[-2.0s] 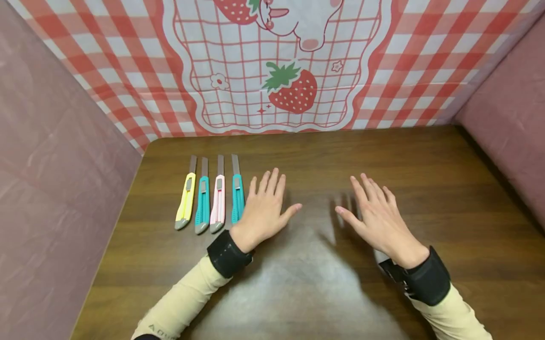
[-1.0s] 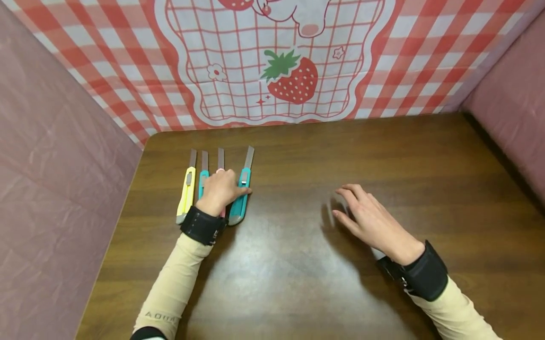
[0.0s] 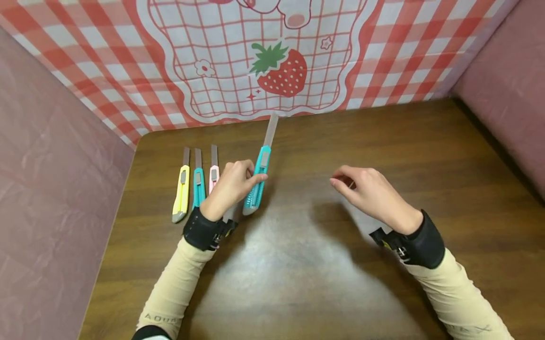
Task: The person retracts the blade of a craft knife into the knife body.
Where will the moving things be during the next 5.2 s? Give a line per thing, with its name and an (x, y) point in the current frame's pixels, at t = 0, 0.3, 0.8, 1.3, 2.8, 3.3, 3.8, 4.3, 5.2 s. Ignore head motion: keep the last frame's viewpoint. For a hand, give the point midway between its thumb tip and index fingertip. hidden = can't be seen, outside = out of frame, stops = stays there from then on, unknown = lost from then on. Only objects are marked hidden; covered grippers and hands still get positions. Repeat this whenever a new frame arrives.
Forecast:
teal craft knife: (260, 172) (281, 166) (319, 162) (337, 156) stops
left hand: (265, 179) (285, 175) (319, 174) (331, 183) (335, 188) stops
right hand: (335, 184) (325, 163) (327, 153) (343, 146) (343, 145) (339, 146) (338, 143) (339, 142) (338, 148)

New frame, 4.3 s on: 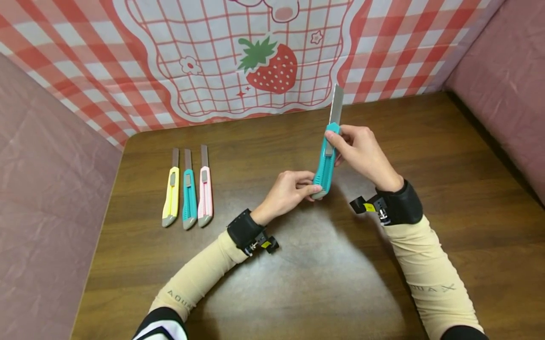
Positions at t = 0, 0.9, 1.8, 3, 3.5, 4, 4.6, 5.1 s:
teal craft knife: (328, 153) (329, 156) (323, 149) (322, 150) (318, 146) (315, 141) (318, 134) (320, 134)
left hand: (327, 186) (329, 188) (325, 179) (327, 181) (324, 175) (320, 170) (320, 175) (320, 174)
right hand: (331, 140) (329, 147) (325, 143) (322, 146) (318, 143) (314, 137) (320, 134) (321, 135)

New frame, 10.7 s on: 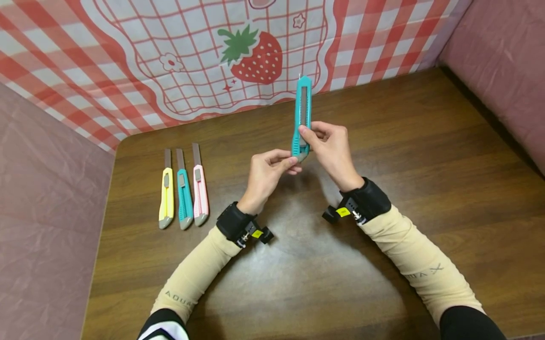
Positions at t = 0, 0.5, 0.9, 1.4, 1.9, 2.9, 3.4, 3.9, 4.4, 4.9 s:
teal craft knife: (302, 118) (299, 119) (298, 120) (298, 119) (295, 120) (314, 121) (328, 134) (331, 138) (331, 140) (328, 142)
right hand: (304, 128) (301, 131) (300, 132) (300, 132) (298, 132) (318, 129) (334, 139) (336, 142) stops

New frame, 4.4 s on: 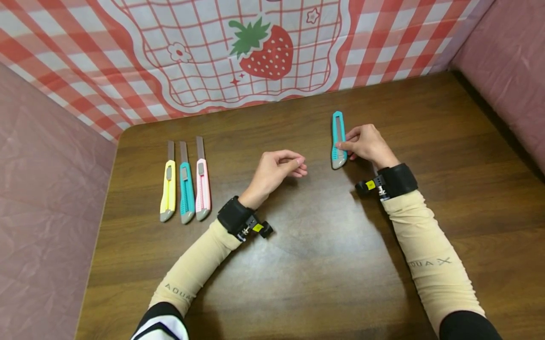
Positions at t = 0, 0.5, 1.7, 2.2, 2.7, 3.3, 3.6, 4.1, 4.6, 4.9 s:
pink craft knife: (203, 180) (203, 180) (203, 180) (200, 180) (200, 179) (209, 179) (223, 173) (256, 153) (282, 154) (289, 155)
left hand: (308, 160) (308, 160) (216, 151) (206, 168) (210, 172) (219, 172) (232, 166) (263, 146) (291, 148) (298, 151)
right hand: (345, 144) (345, 145) (346, 141) (346, 142) (346, 141) (346, 141) (346, 141) (348, 135) (326, 130) (310, 136)

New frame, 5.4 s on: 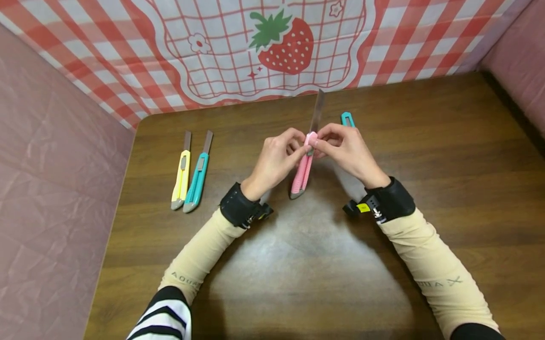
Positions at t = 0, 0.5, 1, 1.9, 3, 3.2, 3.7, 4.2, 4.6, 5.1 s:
pink craft knife: (307, 153) (319, 151) (335, 134) (333, 132) stops
left hand: (312, 145) (318, 154) (329, 174) (329, 177) (333, 177) (333, 177) (333, 178) (332, 178) stops
right hand: (317, 142) (325, 133) (343, 118) (336, 123) (336, 123) (337, 123) (334, 123) stops

